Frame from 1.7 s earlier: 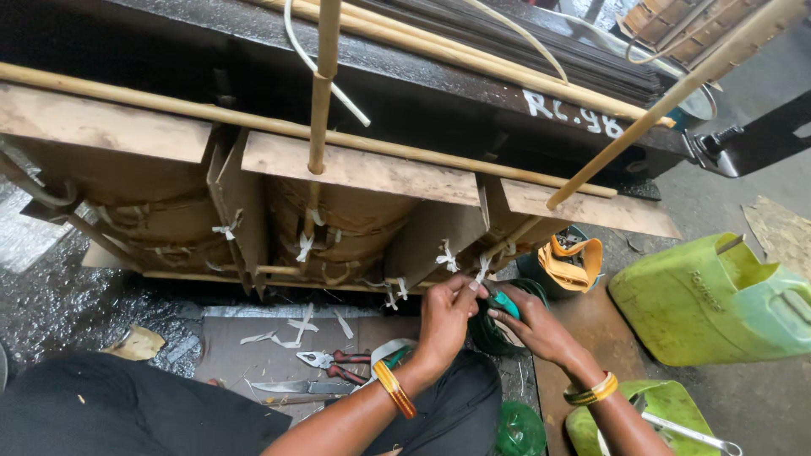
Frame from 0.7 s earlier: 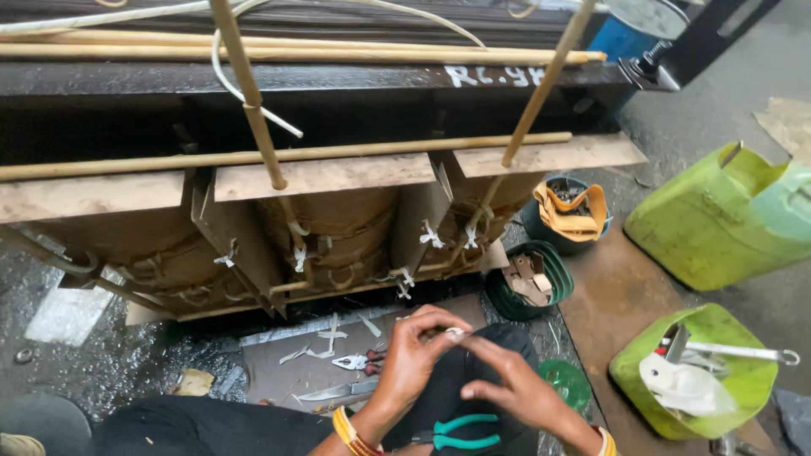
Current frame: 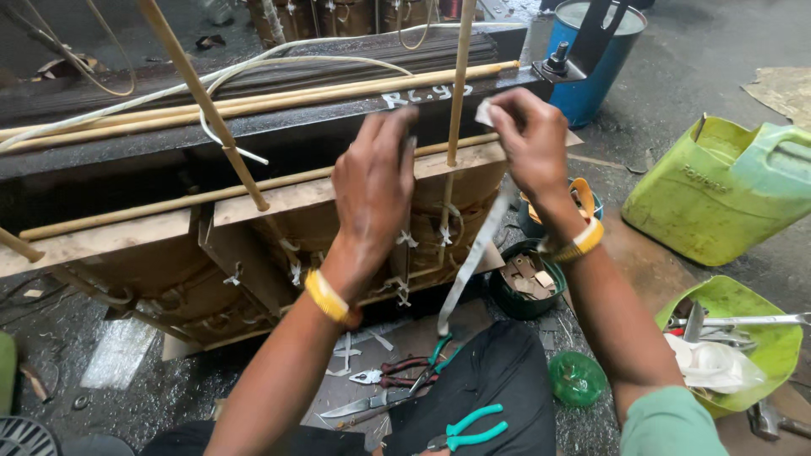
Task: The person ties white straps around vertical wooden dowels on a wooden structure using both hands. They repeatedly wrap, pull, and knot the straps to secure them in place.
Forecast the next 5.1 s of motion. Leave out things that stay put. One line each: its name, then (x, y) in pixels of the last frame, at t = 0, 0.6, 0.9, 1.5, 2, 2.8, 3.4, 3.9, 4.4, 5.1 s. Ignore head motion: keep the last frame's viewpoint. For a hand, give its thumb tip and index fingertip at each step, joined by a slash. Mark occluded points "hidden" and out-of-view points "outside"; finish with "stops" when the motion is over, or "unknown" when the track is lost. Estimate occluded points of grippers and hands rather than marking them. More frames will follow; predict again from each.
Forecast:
long white cloth strap: (482, 238) (477, 192) (465, 161) (467, 174) (463, 172) (466, 207) (457, 188) (467, 179) (467, 170) (459, 193)
left hand: (411, 152)/(412, 125) (442, 127)/(431, 130) (432, 197)/(426, 198) (446, 209)/(436, 207) (435, 199)/(424, 186) (456, 200)/(466, 200) (462, 197)/(468, 204) (460, 205)/(457, 203) (436, 214)/(436, 202) (461, 216)/(459, 209)
right hand: (494, 112)/(491, 111) (465, 133)/(450, 118) (474, 177)/(470, 172) (469, 188)/(465, 181) (458, 183)/(466, 183) (476, 213)/(480, 199) (467, 189)/(461, 198) (467, 189)/(462, 194) (520, 131)/(505, 150) (476, 208)/(458, 191)

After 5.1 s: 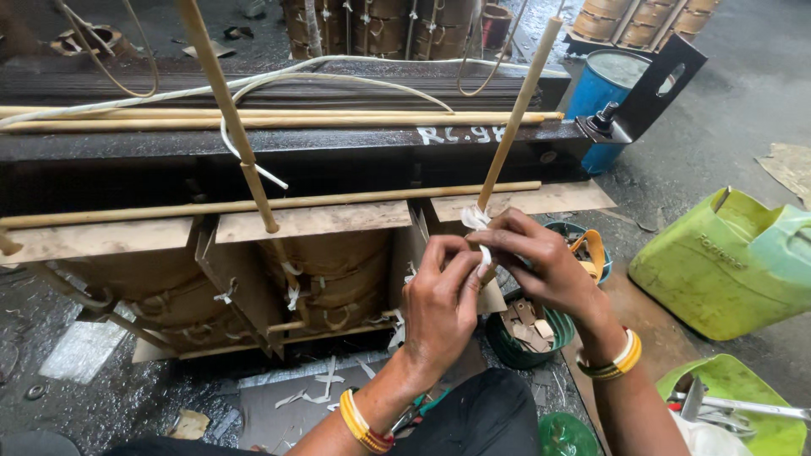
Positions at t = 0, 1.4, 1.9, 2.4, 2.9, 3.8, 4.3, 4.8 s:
teal-handled cutting pliers: hidden hidden hidden outside (540, 264) (508, 288) (328, 455) outside
long white cloth strap: (482, 241) (494, 238) (494, 252) (482, 235) (486, 234) (461, 289) (369, 329) (353, 272)
left hand: (482, 267)/(480, 259) (461, 271)/(460, 270) (487, 255)/(463, 251) (502, 226)/(499, 242) (481, 234)/(501, 245) (467, 279)/(469, 298) (370, 327)/(375, 322) (201, 307)/(204, 290)
right hand: (495, 257)/(479, 236) (509, 207)/(511, 198) (490, 307)/(507, 291) outside/(438, 449) (536, 283)/(533, 275) (522, 306)/(515, 278) (359, 419)/(362, 384) (384, 260)/(376, 245)

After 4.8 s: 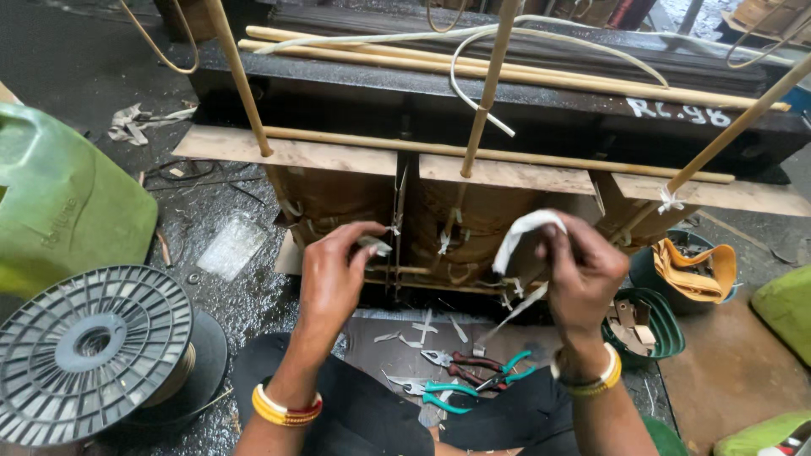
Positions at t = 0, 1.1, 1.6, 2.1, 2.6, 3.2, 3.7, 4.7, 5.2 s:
long white cloth strap: (522, 232) (488, 201) (480, 192) (458, 216) (461, 221) (466, 211) (464, 199) (479, 182) (473, 219)
left hand: (377, 236)/(381, 222) (445, 224)/(439, 219) (448, 205)/(450, 195) (443, 210)/(455, 217) (465, 212)/(474, 219) (457, 199)/(458, 205) (468, 214)/(466, 211) (441, 225)/(443, 216) (466, 215)/(459, 201)
right hand: (555, 226)/(548, 211) (485, 220)/(486, 207) (472, 203)/(482, 201) (477, 221)/(467, 230) (472, 240)/(472, 226) (480, 221)/(474, 219) (488, 211)/(471, 209) (520, 167)/(511, 187) (480, 220)/(467, 199)

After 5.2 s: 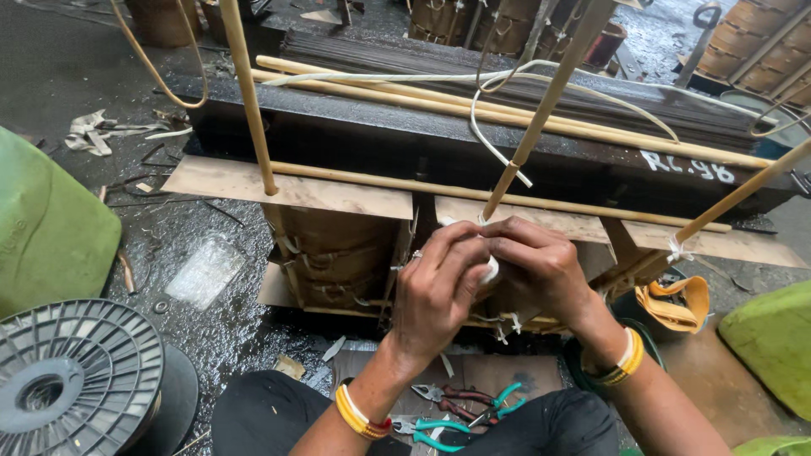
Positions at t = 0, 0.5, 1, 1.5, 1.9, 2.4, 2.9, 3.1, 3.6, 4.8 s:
teal-handled cutting pliers: (431, 432) (431, 432) (431, 432) (431, 432) (431, 432) (431, 432) (431, 432) (415, 430) (499, 335) (443, 399)
long white cloth strap: (488, 263) (479, 270) (487, 227) (484, 251) (487, 261) (493, 270) (477, 234) (466, 245) (474, 241) (374, 328)
left hand: (484, 261)/(477, 247) (473, 254)/(463, 238) (471, 252)/(490, 218) (472, 264)/(470, 246) (462, 276)/(458, 269) (445, 271)/(449, 246) (487, 245)/(472, 247) (480, 241)/(472, 253) (473, 246)/(484, 253) (384, 314)/(390, 316)
right hand: (491, 262)/(480, 242) (496, 272)/(499, 258) (489, 263)/(486, 248) (486, 273)/(490, 257) (511, 229)/(509, 221) (505, 308)/(518, 301) (471, 417)/(465, 395) (429, 447)/(421, 416) (485, 356)/(477, 346) (437, 418)/(445, 396)

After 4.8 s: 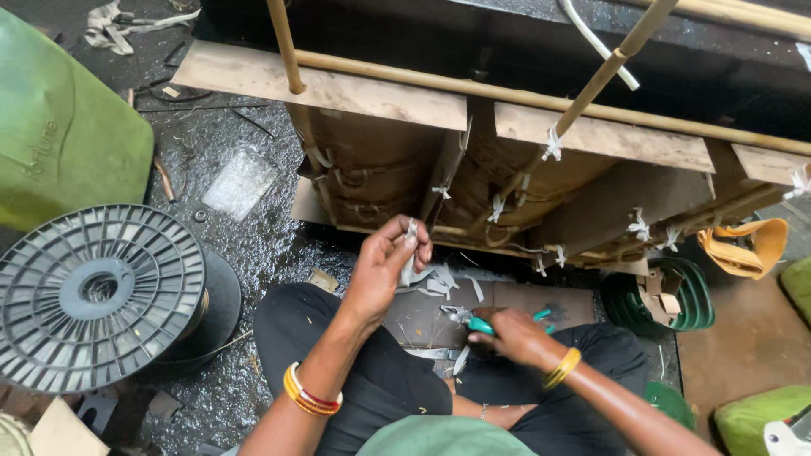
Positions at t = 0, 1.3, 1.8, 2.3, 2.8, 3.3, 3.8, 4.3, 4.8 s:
teal-handled cutting pliers: (475, 323) (445, 355) stops
long white cloth strap: (411, 251) (434, 246) (433, 256) (435, 254) (434, 265) (433, 207) (433, 228) (423, 244) (421, 242)
left hand: (421, 237)/(428, 239) (398, 233)/(388, 227) (408, 236)/(408, 224) (408, 231)/(407, 219) (387, 237)/(379, 217) (430, 244)/(438, 209) (439, 250)/(435, 240) (388, 229)/(383, 230) (411, 221)/(406, 218)
right hand: (467, 339)/(476, 319) (459, 228)/(450, 228) (454, 227)/(446, 232) (455, 225)/(446, 224) (447, 259)/(447, 257) (442, 227)/(439, 214) (445, 230)/(440, 226) (411, 239)/(409, 235) (412, 221)/(409, 219)

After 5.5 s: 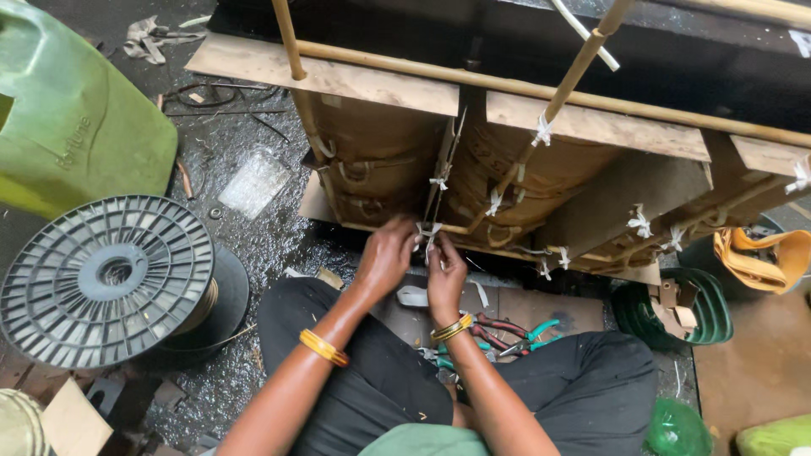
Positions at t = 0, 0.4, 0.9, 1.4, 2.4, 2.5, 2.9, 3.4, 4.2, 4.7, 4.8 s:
long white cloth strap: (427, 241) (430, 248) (428, 259) (432, 256) (425, 246) (424, 247) (424, 247) (428, 256) (438, 246) stops
left hand: (415, 235)/(416, 229) (423, 249)/(424, 243) (420, 248)/(419, 248) (430, 252)/(436, 256) (422, 257)/(421, 258) (421, 256)/(418, 257) (420, 255)/(416, 252) (427, 257)/(427, 257) (415, 236)/(420, 244) stops
right hand: (430, 242)/(436, 224) (425, 264)/(427, 243) (434, 273)/(431, 258) (431, 279)/(439, 262) (440, 250)/(440, 246) (438, 259)/(440, 249) (435, 255)/(429, 251) (437, 258)/(426, 267) (461, 257)/(461, 255) stops

